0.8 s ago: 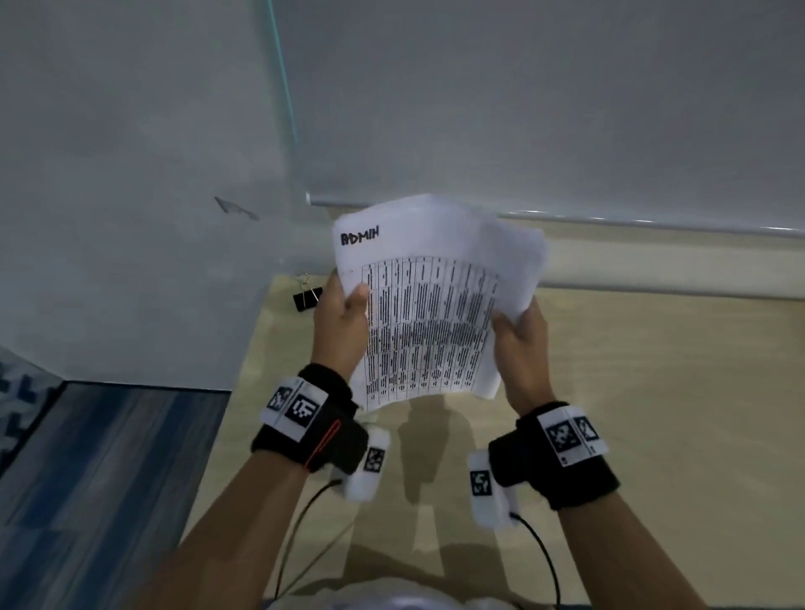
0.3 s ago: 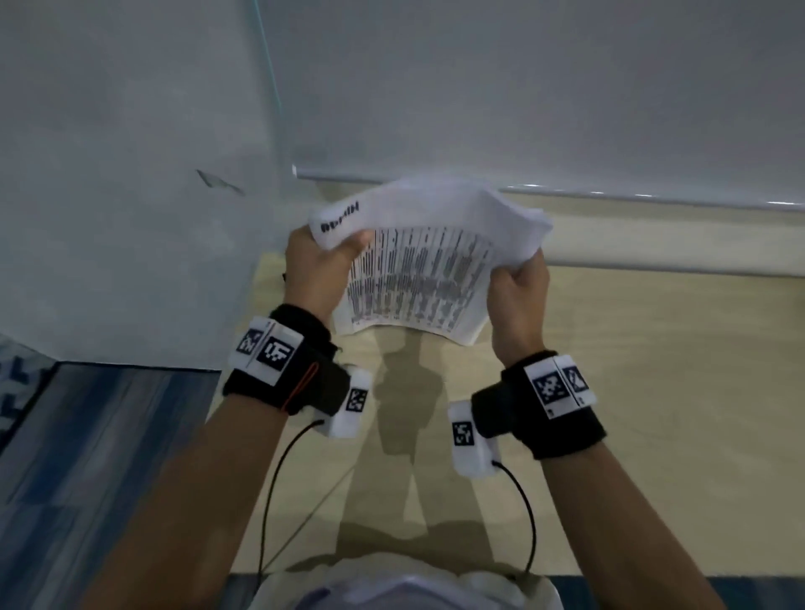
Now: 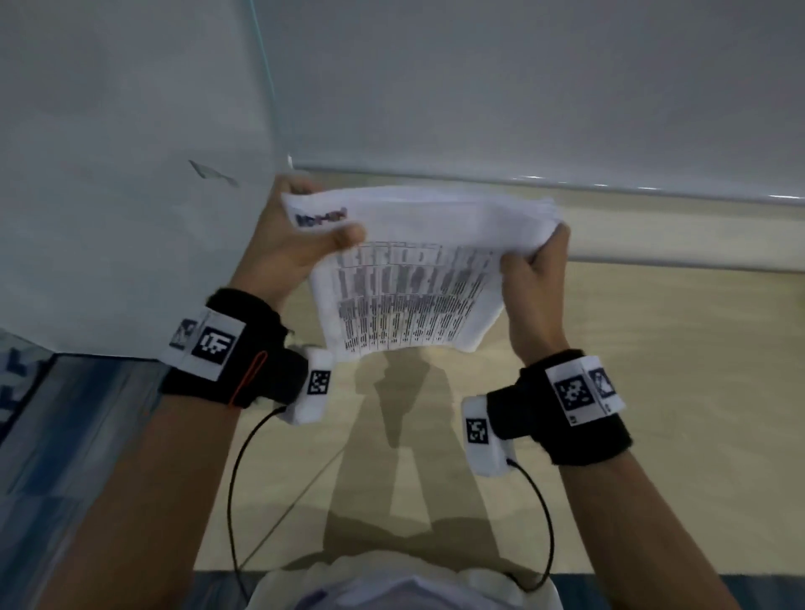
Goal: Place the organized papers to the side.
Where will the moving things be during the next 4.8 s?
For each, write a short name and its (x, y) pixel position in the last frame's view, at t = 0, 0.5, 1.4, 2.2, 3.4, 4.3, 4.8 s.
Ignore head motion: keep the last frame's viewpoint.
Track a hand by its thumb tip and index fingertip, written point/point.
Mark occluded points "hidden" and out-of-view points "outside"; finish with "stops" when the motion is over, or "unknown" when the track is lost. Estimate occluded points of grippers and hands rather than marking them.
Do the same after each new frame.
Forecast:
stack of printed papers: (413, 270) (404, 317) (396, 363) (396, 363) (402, 370) (407, 385) (405, 377)
black binder clip: (295, 270) (295, 270) (295, 270) (358, 284) (379, 266) (357, 279) (356, 273)
left hand: (382, 230)/(342, 192) (350, 275)/(343, 274) (305, 262)/(268, 260) (356, 289)/(344, 264) (336, 296)/(332, 290) (344, 291)/(337, 278) (353, 282)/(343, 284)
right hand: (509, 267)/(516, 230) (474, 308)/(484, 288) (352, 337)/(364, 297) (363, 263)/(365, 264) (385, 256)/(380, 246) (354, 257)/(355, 259) (366, 301)/(353, 307)

